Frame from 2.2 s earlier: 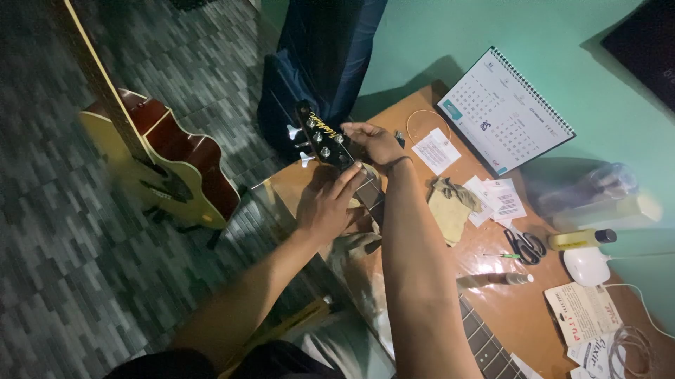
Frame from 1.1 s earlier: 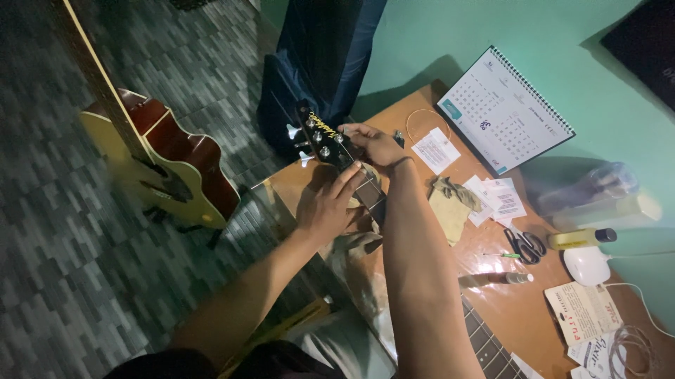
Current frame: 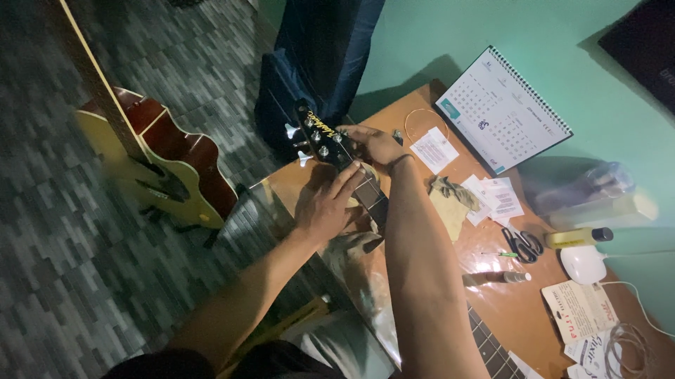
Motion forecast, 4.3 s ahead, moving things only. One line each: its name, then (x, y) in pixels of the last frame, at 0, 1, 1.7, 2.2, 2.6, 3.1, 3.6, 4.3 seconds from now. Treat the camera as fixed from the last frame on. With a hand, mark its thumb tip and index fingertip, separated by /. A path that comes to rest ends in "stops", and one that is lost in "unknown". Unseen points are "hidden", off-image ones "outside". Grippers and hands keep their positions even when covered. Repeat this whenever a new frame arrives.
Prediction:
left hand: (358, 202)/(366, 169) (364, 204)/(366, 169) (365, 203)/(379, 182) (364, 202)/(379, 185) (362, 204)/(379, 185) (358, 198)/(379, 184) (361, 205)/(378, 184) (355, 128)/(339, 123)
right hand: (347, 131)/(335, 131) (349, 134)/(339, 128) (355, 126)/(346, 128) (348, 134)/(342, 128) (351, 137)/(344, 129) (347, 131)/(341, 133) (371, 145)/(367, 142) (385, 229)/(392, 222)

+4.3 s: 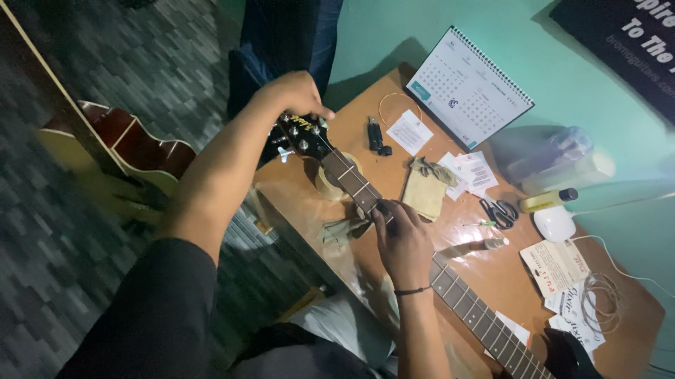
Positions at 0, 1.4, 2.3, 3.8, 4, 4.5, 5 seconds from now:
thin steel guitar string: (448, 268) (443, 263) (446, 270) (448, 269) (445, 267) (462, 283) (466, 289)
left hand: (335, 117)/(318, 114) (330, 130)/(318, 121) (330, 118)/(312, 124) (327, 128)/(313, 122) (326, 130)/(316, 114) (333, 116)/(320, 125) (334, 120)/(318, 123)
right hand: (375, 212)/(381, 205) (365, 212)/(381, 201) (374, 228)/(395, 219) (372, 228)/(395, 223) (370, 228)/(395, 221) (394, 253)/(414, 254) (394, 253)/(417, 242)

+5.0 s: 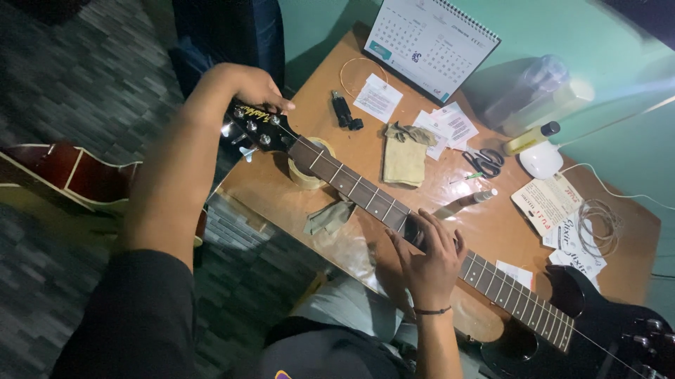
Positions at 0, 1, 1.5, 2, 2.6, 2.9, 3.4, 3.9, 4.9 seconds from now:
chrome guitar tuning peg: (283, 112) (285, 113) (293, 113) (302, 113) hidden hidden hidden hidden hidden
thin steel guitar string: (468, 256) (437, 232) (437, 230) (461, 246) (472, 251) (493, 264) (509, 274) (501, 275) (515, 281)
left hand: (298, 108)/(282, 114) (293, 108)/(289, 115) (303, 114)/(303, 117) (427, 240)/(431, 220) (550, 332)/(553, 311) (592, 366)/(596, 342) outside/(624, 359) (651, 378)/(652, 361) outside/(659, 378)
right hand: (390, 234)/(411, 218) (315, 169)/(314, 145) (332, 180)/(335, 159) (442, 247)/(449, 234) (564, 328)/(567, 318) (606, 362)/(613, 351) outside outside outside

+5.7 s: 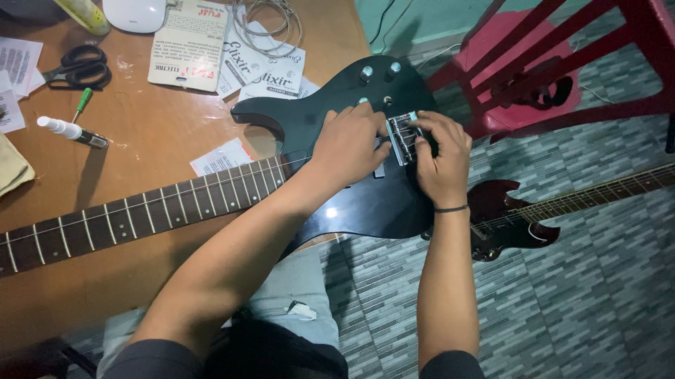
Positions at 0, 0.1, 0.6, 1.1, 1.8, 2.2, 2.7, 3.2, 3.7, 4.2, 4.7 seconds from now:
thin steel guitar string: (169, 196) (168, 196) (167, 197) (166, 196) (168, 195) (169, 195) (187, 190) (210, 178) (203, 185) (203, 183) (194, 181)
right hand: (421, 137)/(409, 125) (419, 138)/(406, 122) (421, 140)/(407, 137) (431, 140)/(425, 117) (429, 146)/(422, 122) (420, 143)/(404, 127) (432, 137)/(415, 123) (436, 133)/(417, 126) (421, 143)/(405, 129) (442, 138)/(427, 132) (443, 133)/(426, 130)

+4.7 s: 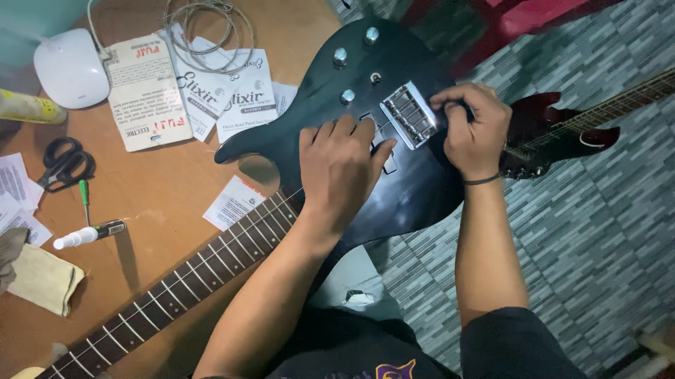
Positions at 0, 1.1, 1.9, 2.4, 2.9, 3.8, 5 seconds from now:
thin steel guitar string: (211, 254) (211, 258) (211, 256) (211, 256) (210, 255) (206, 261) (163, 289)
left hand: (390, 143)/(367, 143) (381, 160)/(356, 139) (384, 160)/(354, 137) (390, 156)/(351, 136) (391, 154)/(351, 132) (388, 158)/(352, 139) (228, 275)/(174, 255)
right hand: (453, 98)/(431, 100) (458, 102)/(432, 110) (467, 96)/(440, 104) (494, 79)/(497, 96) (495, 74)/(499, 124) (501, 70)/(485, 116) (258, 232)/(249, 210)

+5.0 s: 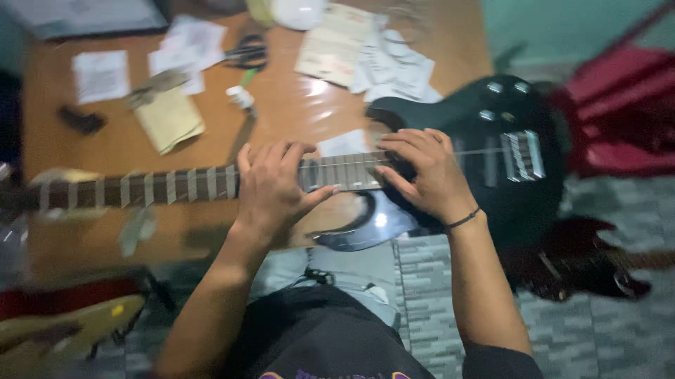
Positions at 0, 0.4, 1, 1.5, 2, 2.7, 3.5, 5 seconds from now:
chrome guitar tuning peg: hidden outside outside outside (9, 173) (11, 171) outside (11, 171)
thin steel guitar string: (285, 167) (240, 170) (189, 180) (153, 184) (144, 182) (151, 179) (163, 186) (163, 173)
left hand: (333, 188)/(312, 148) (161, 188)/(140, 184) outside outside/(17, 169) (10, 162)/(20, 175) (30, 162)/(2, 185) (45, 215)/outside (18, 160)/outside
right hand: (378, 169)/(381, 150) (279, 165)/(279, 158) (171, 183)/(169, 158) (133, 188)/(134, 169) (135, 191)/(133, 172) (139, 177)/(138, 167) (148, 202)/(152, 185) (152, 173)/(161, 169)

